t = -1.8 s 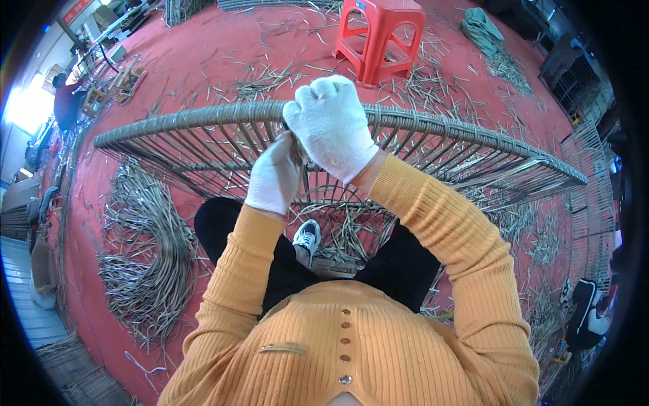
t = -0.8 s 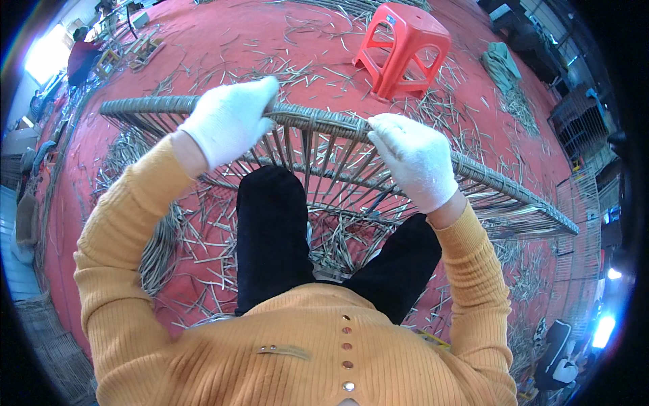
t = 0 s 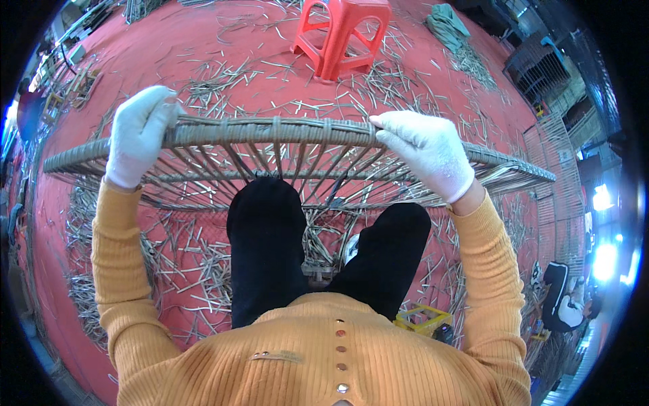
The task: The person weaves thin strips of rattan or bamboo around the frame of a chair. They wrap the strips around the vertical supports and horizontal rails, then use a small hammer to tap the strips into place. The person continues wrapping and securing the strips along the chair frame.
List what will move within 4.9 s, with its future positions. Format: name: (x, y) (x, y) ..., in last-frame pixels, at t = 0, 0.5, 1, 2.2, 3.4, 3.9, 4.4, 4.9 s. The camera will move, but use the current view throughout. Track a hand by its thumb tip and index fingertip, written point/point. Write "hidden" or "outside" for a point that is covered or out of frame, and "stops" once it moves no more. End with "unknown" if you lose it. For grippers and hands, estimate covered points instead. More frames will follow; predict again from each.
woven rattan chair frame panel: (304, 173) (340, 173) (372, 176) (415, 183) (440, 185) (430, 183) (421, 183) (428, 185)
thin rattan strip: (274, 121) (297, 120) hidden hidden hidden hidden hidden hidden
thin rattan strip: hidden (510, 171) (510, 171) (465, 175) (516, 169) (517, 173) (498, 179) (490, 175)
left hand: (168, 99)/(168, 117) (138, 107)/(143, 110) (381, 126)/(375, 127) (434, 144)/(431, 134) (487, 158)/(485, 149) (488, 173)/(495, 163) (470, 185)/(465, 165) (456, 164)/(454, 160)
right hand: (382, 136)/(376, 122) (422, 139)/(418, 125) (426, 140)/(422, 130) (495, 146)/(488, 137) (496, 147)/(491, 136) (490, 158)/(488, 150) (478, 163)/(481, 156) (481, 160)/(491, 149)

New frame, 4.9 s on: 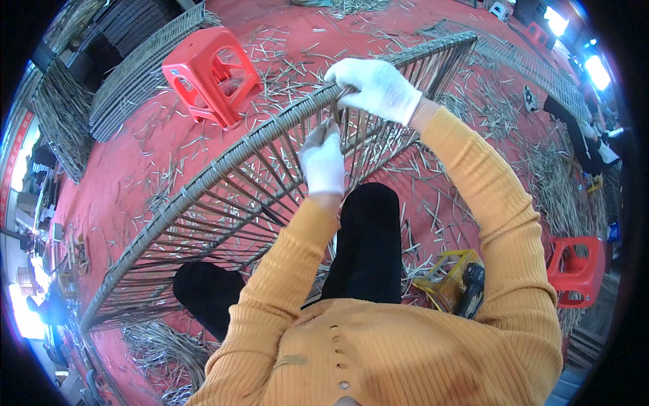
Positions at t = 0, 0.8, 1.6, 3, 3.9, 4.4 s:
woven rattan chair frame panel: (299, 175) (292, 185) (269, 194) (243, 213) (244, 215) (233, 225)
thin rattan strip: (335, 117) (329, 163) (190, 242) (236, 187) (260, 189) (122, 225)
left hand: (327, 125)/(330, 120) (295, 130)/(306, 119) (85, 305)/(81, 305) (241, 202)/(248, 195) (254, 168)/(265, 155) (76, 256)/(81, 248)
right hand: (339, 101)/(338, 82) (307, 116)/(306, 109) (278, 146)/(285, 131) (257, 164)/(256, 160) (254, 159)/(247, 150) (219, 173)/(217, 164)

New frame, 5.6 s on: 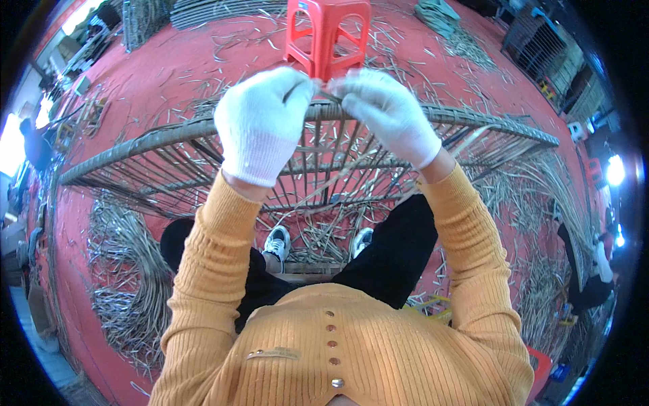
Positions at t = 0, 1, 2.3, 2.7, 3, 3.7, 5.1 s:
woven rattan chair frame panel: (319, 167) (291, 168) (264, 172) (253, 174) (249, 174) (235, 177) (313, 163)
thin rattan strip: (322, 93) (323, 133) (298, 136) (246, 128) (261, 151) (232, 157) hidden
left hand: (307, 92)/(302, 92) (313, 156)/(300, 160) (290, 140)/(300, 135) (226, 133)/(238, 134) (262, 146)/(274, 128) (220, 148)/(236, 137) (223, 116)/(227, 103)
right hand: (344, 105)/(343, 90) (335, 120)/(349, 106) (308, 125)/(314, 116) (261, 124)/(265, 118) (269, 132)/(263, 122) (219, 137)/(219, 127) (294, 108)/(297, 103)

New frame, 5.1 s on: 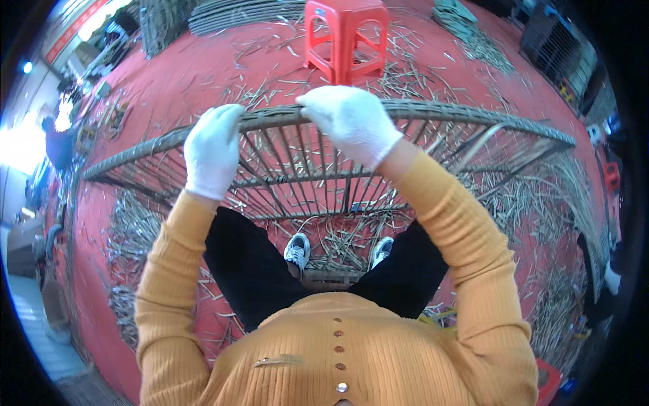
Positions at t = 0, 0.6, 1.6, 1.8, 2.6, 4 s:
woven rattan chair frame panel: (330, 171) (385, 166) (420, 164) (424, 163) (424, 166) (414, 161)
thin rattan strip: (477, 147) (477, 147) (491, 140) (491, 124) (485, 152) (492, 124)
left hand: (240, 124)/(243, 110) (361, 105)/(359, 103) (440, 104)/(435, 99) (448, 104)/(445, 101) (464, 145)/(471, 145) (456, 125)/(460, 130)
right hand: (310, 115)/(313, 111) (443, 97)/(436, 90) (492, 116)/(488, 109) (495, 114)/(492, 112) (488, 140)/(498, 129) (481, 119)/(489, 110)

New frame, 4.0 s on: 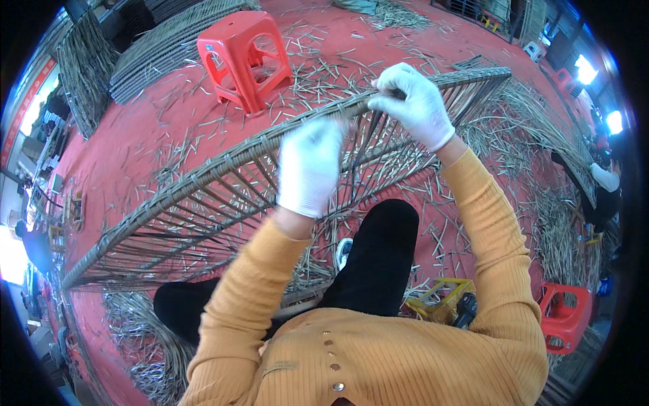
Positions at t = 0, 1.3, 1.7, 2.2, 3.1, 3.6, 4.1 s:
woven rattan chair frame panel: (309, 178) (273, 199) (265, 210) (256, 214) (232, 229) (217, 236) (202, 242)
thin rattan strip: (355, 114) (308, 167) (243, 148) (272, 160) (243, 176) (146, 261) (232, 206)
left hand: (333, 124)/(344, 126) (295, 154)/(308, 142) (204, 179)/(233, 180) (261, 172)/(267, 166) (238, 196)/(236, 184) (73, 273)/(74, 268) (222, 200)/(230, 188)
right hand: (370, 99)/(375, 86) (303, 139)/(304, 134) (281, 140)/(270, 128) (270, 156)/(272, 141) (247, 164)/(252, 154) (209, 195)/(213, 186) (224, 201)/(212, 195)

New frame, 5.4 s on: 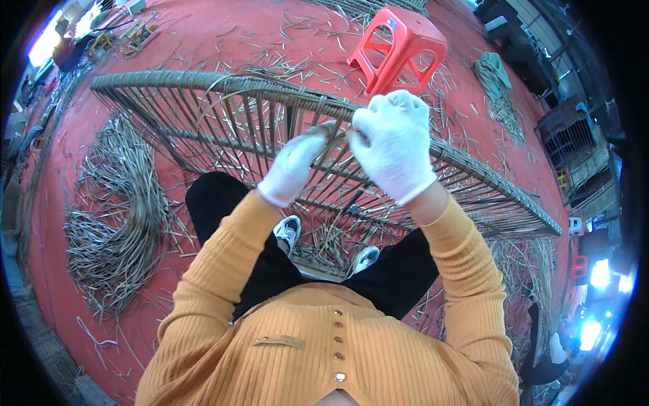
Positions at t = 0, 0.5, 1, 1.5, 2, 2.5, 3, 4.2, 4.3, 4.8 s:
woven rattan chair frame panel: (324, 164) (323, 164) (359, 171) (418, 196) (418, 203) (422, 202) (431, 208) (431, 205) (432, 203) (394, 184)
thin rattan strip: (333, 137) (344, 120) hidden hidden hidden hidden hidden hidden hidden hidden
thin rattan strip: hidden hidden hidden (413, 176) (404, 174) (426, 172) (432, 173) (428, 179) (425, 182) (357, 126)
left hand: (317, 132)/(337, 126) (306, 102)/(299, 97) (282, 101)/(286, 67) (391, 156)/(399, 149) (453, 112)/(429, 129) (456, 140)/(434, 140) (481, 140)/(454, 164) (469, 135)/(447, 151) (470, 137)/(449, 154) (356, 123)/(356, 125)
right hand: (352, 130)/(358, 126) (356, 130)/(374, 112) (464, 175)/(471, 153) (494, 209)/(494, 196) (480, 190)/(479, 195) (479, 176)/(477, 185) (478, 190)/(478, 194) (479, 179)/(478, 186) (479, 178)/(478, 185) (432, 145)/(427, 139)

